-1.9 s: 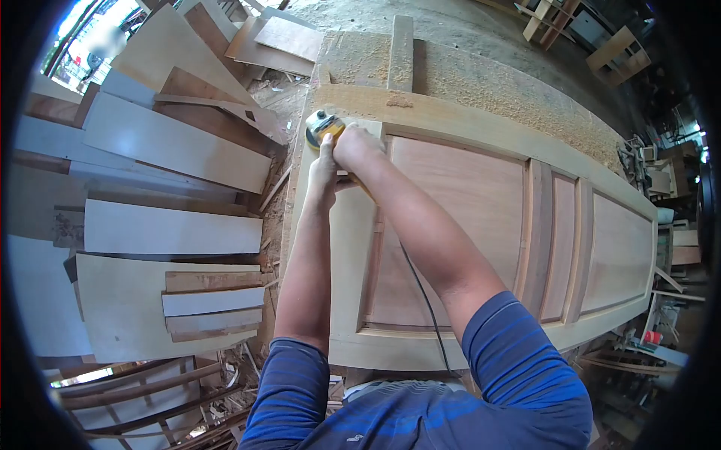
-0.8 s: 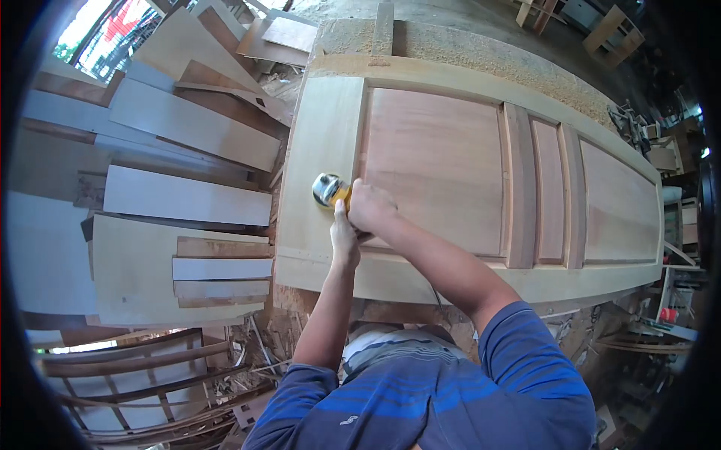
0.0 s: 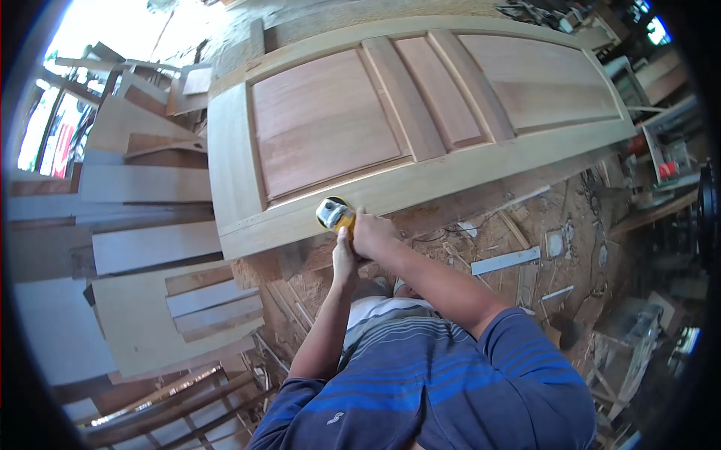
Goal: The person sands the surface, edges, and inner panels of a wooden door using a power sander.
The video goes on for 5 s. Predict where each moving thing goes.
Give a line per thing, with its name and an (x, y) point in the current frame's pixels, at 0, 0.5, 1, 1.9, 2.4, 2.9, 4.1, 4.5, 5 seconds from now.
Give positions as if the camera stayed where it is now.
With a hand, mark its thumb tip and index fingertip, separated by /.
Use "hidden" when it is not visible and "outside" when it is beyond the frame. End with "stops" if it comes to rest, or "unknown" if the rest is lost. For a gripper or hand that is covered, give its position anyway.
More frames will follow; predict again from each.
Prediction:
yellow power sander: (345, 222) (426, 196) (460, 190) (592, 149) (627, 143) (647, 155) (664, 134) (652, 109) (642, 79)
black power cord: hidden hidden hidden hidden hidden hidden (672, 170) (667, 132) (656, 96)
left hand: (338, 227)/(360, 229) (423, 198)/(432, 216) (457, 191)/(463, 208) (594, 148)/(589, 163) (635, 173)/(629, 151) (642, 179)/(644, 161) (670, 170)/(668, 172) (673, 137)/(672, 143) (663, 101)/(662, 105)
right hand: (355, 231)/(365, 220) (428, 208)/(440, 207) (467, 203)/(472, 202) (595, 154)/(593, 159) (621, 139)/(619, 146) (645, 147)/(642, 148) (664, 136)/(661, 132) (653, 112)/(650, 108) (643, 84)/(639, 77)

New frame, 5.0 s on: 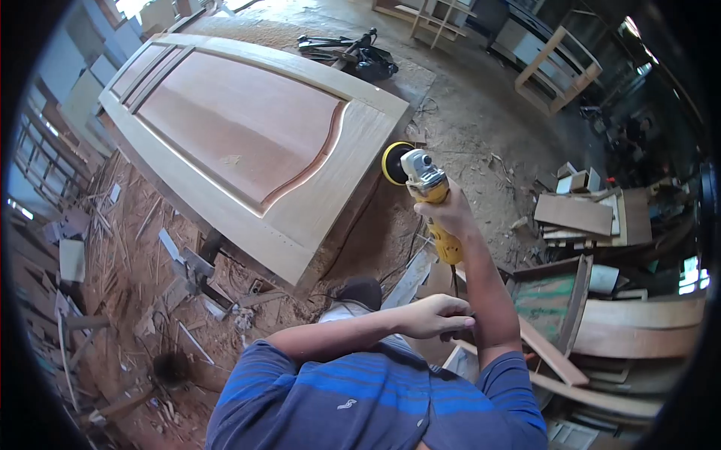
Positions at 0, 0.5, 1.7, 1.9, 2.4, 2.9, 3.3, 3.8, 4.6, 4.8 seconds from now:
yellow power sander: (431, 196) (421, 131) (363, 131) (332, 171) (291, 213) (330, 176) (368, 137) (380, 99) (354, 149) (326, 182)
black power cord: (455, 283) (422, 193) (411, 152) stops
left hand: (474, 321)/(465, 329) (436, 196)/(420, 175) (375, 144)/(370, 144) (322, 180)/(327, 176) (272, 217)/(288, 216) (316, 179)/(335, 180) (355, 132)/(366, 142) (369, 89)/(381, 105) (341, 149)/(355, 154) (313, 185)/(325, 181)
right hand: (417, 206)/(423, 185) (420, 126)/(410, 128) (355, 132)/(354, 136) (319, 173)/(321, 176) (284, 220)/(298, 209) (326, 182)/(339, 172) (362, 141)/(373, 136) (372, 98)/(380, 99) (352, 153)/(360, 145) (324, 185)/(333, 175)

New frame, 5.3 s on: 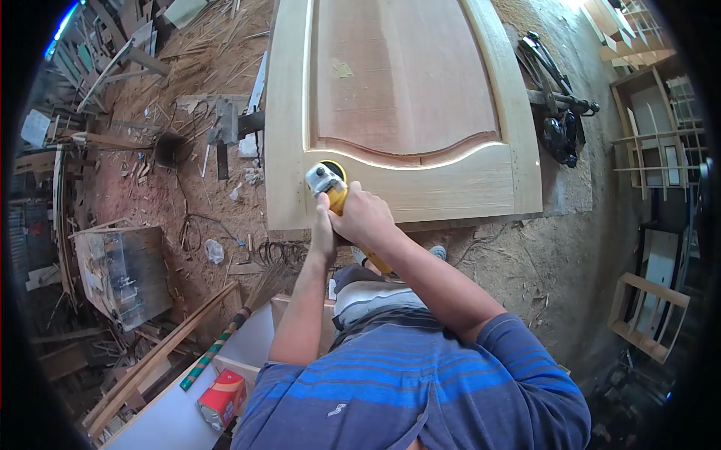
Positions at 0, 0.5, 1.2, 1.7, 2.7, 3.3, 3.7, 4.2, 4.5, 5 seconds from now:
yellow power sander: (337, 199) (460, 213) (530, 191) (442, 201) (415, 219) (539, 214) (527, 224) (385, 225) (327, 231) (412, 238)
left hand: (318, 193)/(347, 194) (450, 202)/(462, 213) (529, 174)/(529, 200) (430, 192)/(442, 200) (403, 212)/(425, 219) (540, 202)/(536, 220) (528, 212)/(521, 227) (367, 217)/(390, 221) (307, 227)/(339, 222) (397, 233)/(420, 240)
right hand: (325, 208)/(354, 200) (451, 220)/(473, 218) (526, 188)/(536, 194) (435, 209)/(456, 205) (407, 229)/(431, 225) (533, 215)/(544, 215) (522, 224)/(533, 224) (374, 237)/(399, 225) (316, 243)/(342, 229) (402, 251)/(427, 242)

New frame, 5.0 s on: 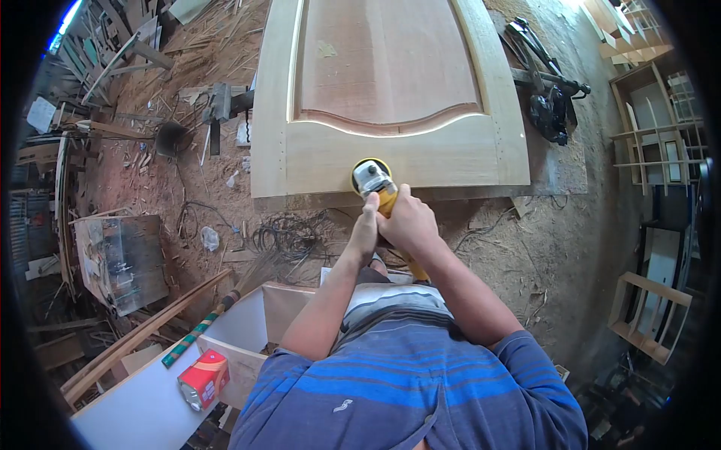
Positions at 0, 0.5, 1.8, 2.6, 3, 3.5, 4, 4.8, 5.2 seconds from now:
yellow power sander: (385, 199) (516, 206) (300, 200) (524, 180) (546, 155) (544, 129) (562, 134) (543, 157) (534, 106)
black power cord: (519, 238) (519, 238) hidden hidden (574, 223) (480, 239) (558, 254) (610, 184) (610, 184)
left hand: (370, 193)/(396, 205) (511, 195)/(515, 208) (279, 199)/(310, 194) (522, 168)/(524, 184) (550, 222)/(541, 223) (388, 279)/(378, 289) (541, 328)/(540, 345) (545, 167)/(547, 161) (536, 105)/(536, 111)
right hand: (373, 208)/(401, 202) (510, 207)/(524, 208) (290, 210)/(314, 198) (518, 184)/(532, 185) (540, 150)/(545, 151) (541, 140)/(540, 124) (566, 146)/(557, 128) (552, 170)/(548, 151) (538, 116)/(537, 102)

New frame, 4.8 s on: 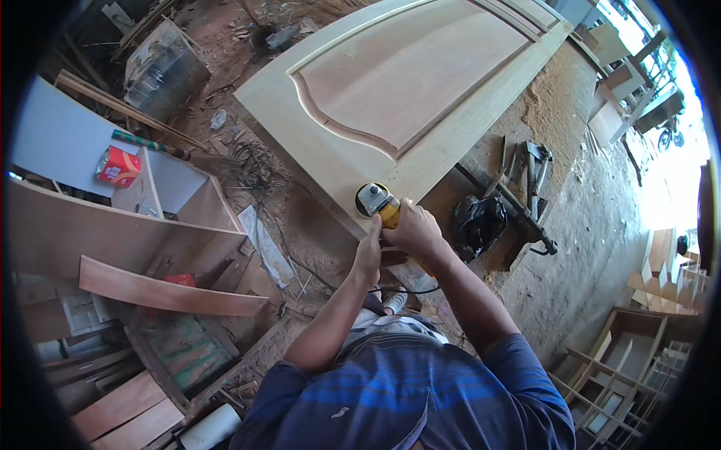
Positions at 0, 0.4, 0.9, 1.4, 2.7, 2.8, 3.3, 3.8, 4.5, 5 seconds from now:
yellow power sander: (389, 213) (432, 176) (435, 181) (412, 215) (388, 222) (384, 208) (462, 146) (507, 107) (434, 166) (502, 135)
black power cord: (394, 290) (394, 290) (468, 264) (464, 294) (426, 292) (424, 282) (446, 227) (483, 195) (465, 258) (527, 231)
left hand: (376, 216)/(400, 229) (423, 167)/(438, 188) (474, 247)/(479, 250) (450, 279)/(456, 293) (403, 282)/(389, 290) (402, 272)/(388, 277) (401, 223)/(397, 201) (415, 223)/(402, 197) (408, 219)/(397, 205) (490, 228)/(485, 228)
right hand: (382, 226)/(404, 218) (425, 184)/(444, 180) (428, 195)/(444, 185) (417, 234)/(426, 215) (394, 241)/(405, 220) (388, 227)/(401, 207) (454, 155)/(465, 152) (499, 107)/(503, 108) (435, 183)/(438, 169) (507, 149)/(506, 140)

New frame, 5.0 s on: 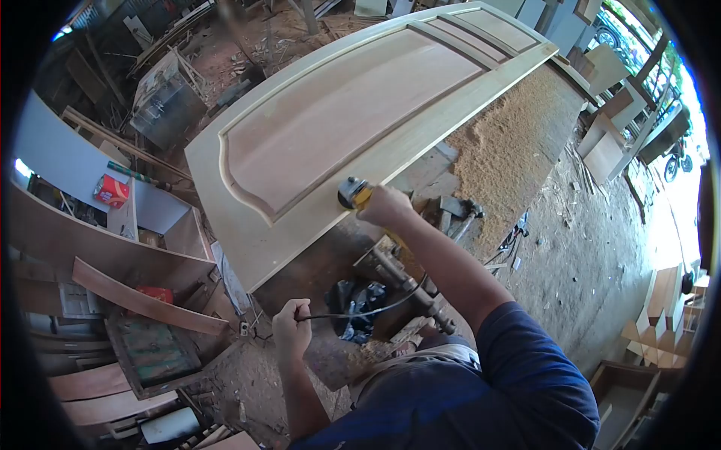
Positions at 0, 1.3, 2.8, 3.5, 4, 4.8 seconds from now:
yellow power sander: (364, 199) (367, 181) (460, 118) (456, 95) (515, 67) (505, 76)
black power cord: (366, 313) (375, 328) (455, 254) (491, 203) (509, 147) (541, 148)
left hand: (305, 304)/(305, 302) (319, 431)/(319, 435) (496, 376)/(491, 385) (549, 263)/(539, 280) (550, 193)/(542, 204) (448, 128)/(422, 123)
right hand: (363, 216)/(375, 203) (364, 195)/(375, 186) (447, 118)/(450, 119) (462, 103)/(455, 96) (514, 69)/(515, 70) (500, 77)/(501, 78)

